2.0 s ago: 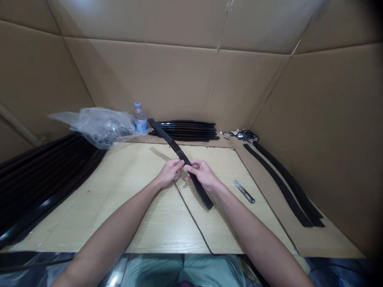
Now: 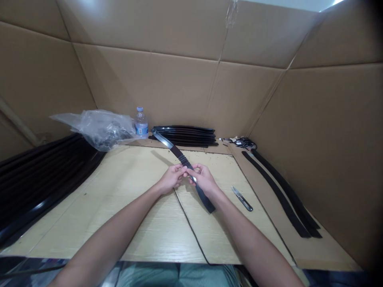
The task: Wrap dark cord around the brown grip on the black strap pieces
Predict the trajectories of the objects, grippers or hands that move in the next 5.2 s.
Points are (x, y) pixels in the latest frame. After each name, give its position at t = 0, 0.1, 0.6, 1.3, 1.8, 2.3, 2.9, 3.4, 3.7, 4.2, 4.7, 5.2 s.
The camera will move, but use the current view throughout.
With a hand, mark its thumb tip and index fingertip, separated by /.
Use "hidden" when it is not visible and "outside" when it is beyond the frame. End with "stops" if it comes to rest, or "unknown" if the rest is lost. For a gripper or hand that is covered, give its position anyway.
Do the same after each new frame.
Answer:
dark cord: (189, 222) (189, 222) (189, 219) (188, 215) (187, 212) (186, 207) (186, 207) (186, 205) (186, 205) (186, 204) (185, 203) (186, 207)
right hand: (186, 168)/(190, 169) (188, 165)/(190, 169) (190, 162)/(191, 174) (190, 161)/(191, 173) (189, 160)/(192, 175) (189, 161)/(191, 170) (189, 159)/(190, 173) (190, 160)/(191, 171) stops

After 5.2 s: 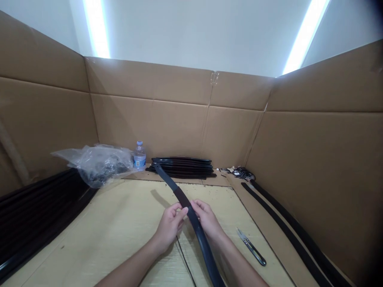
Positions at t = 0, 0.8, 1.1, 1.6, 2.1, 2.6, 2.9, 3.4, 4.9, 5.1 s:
black strap piece with brown grip: (189, 209) (192, 213) (190, 209) (186, 210) (186, 210) (186, 209) (184, 207) (185, 207) (183, 202) (183, 206)
dark cord: (186, 265) (193, 275) (196, 283) outside outside outside outside outside stops
left hand: (188, 208)/(185, 215) (192, 212)/(188, 220) (188, 209)/(187, 215) (187, 209)/(181, 212) (185, 210)/(186, 211) (185, 207)/(185, 214) (182, 204)/(180, 211) (185, 207)/(182, 210) (182, 204)/(177, 208) (183, 206)/(176, 211)
right hand: (190, 201)/(190, 210) (192, 200)/(189, 209) (192, 200)/(189, 208) (188, 205)/(187, 220) (188, 206)/(186, 213) (187, 204)/(188, 214) (187, 208)/(189, 212) (182, 217)/(182, 214) (184, 213)/(183, 207) (181, 218)/(183, 211)

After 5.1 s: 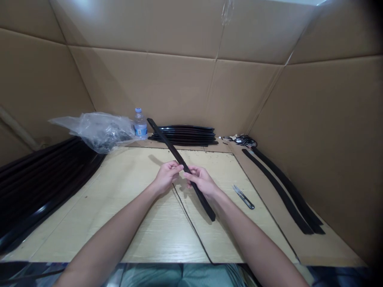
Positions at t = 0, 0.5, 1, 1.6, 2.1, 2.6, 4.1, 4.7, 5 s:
right hand: (183, 175)/(184, 171) (186, 170)/(186, 167) (186, 178)/(191, 171) (183, 174)/(182, 169) (188, 166)/(188, 168) (184, 180)/(185, 171) (185, 176)/(183, 170) (187, 172)/(187, 164) (181, 177)/(182, 172)

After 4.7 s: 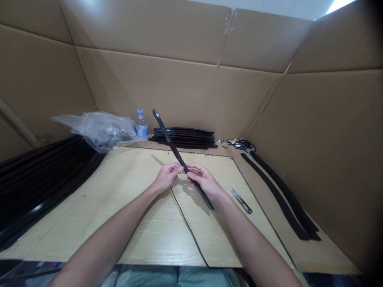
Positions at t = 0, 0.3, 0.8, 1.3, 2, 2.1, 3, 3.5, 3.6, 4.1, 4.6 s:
right hand: (187, 174)/(186, 166) (181, 179)/(182, 174) (185, 172)/(184, 167) (185, 176)/(189, 170) (183, 176)/(186, 170) (185, 172)/(187, 170) (184, 174)/(187, 169) (180, 179)/(182, 170) (180, 180)/(184, 171) (186, 172)/(187, 171) (183, 182)/(187, 172)

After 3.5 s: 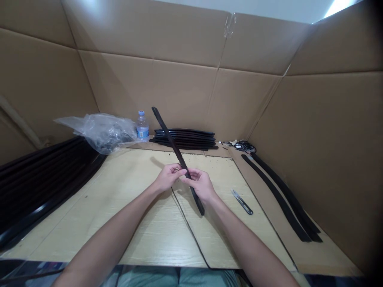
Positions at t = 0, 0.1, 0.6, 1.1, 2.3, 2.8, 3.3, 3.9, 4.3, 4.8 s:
right hand: (181, 180)/(183, 171) (181, 181)/(185, 172) (187, 173)/(188, 172) (184, 183)/(188, 173) (184, 177)/(189, 172) (183, 178)/(184, 171) (187, 173)/(188, 168) stops

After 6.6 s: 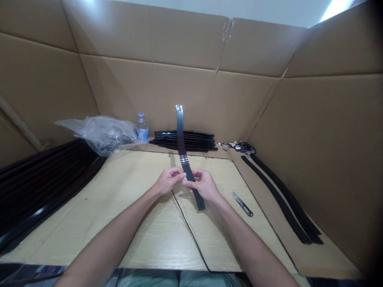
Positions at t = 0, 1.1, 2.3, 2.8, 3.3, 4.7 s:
right hand: (183, 184)/(189, 178) (185, 178)/(185, 169) (190, 168)/(191, 180) (190, 169)/(189, 176) (191, 167)/(193, 180) (191, 166)/(195, 177)

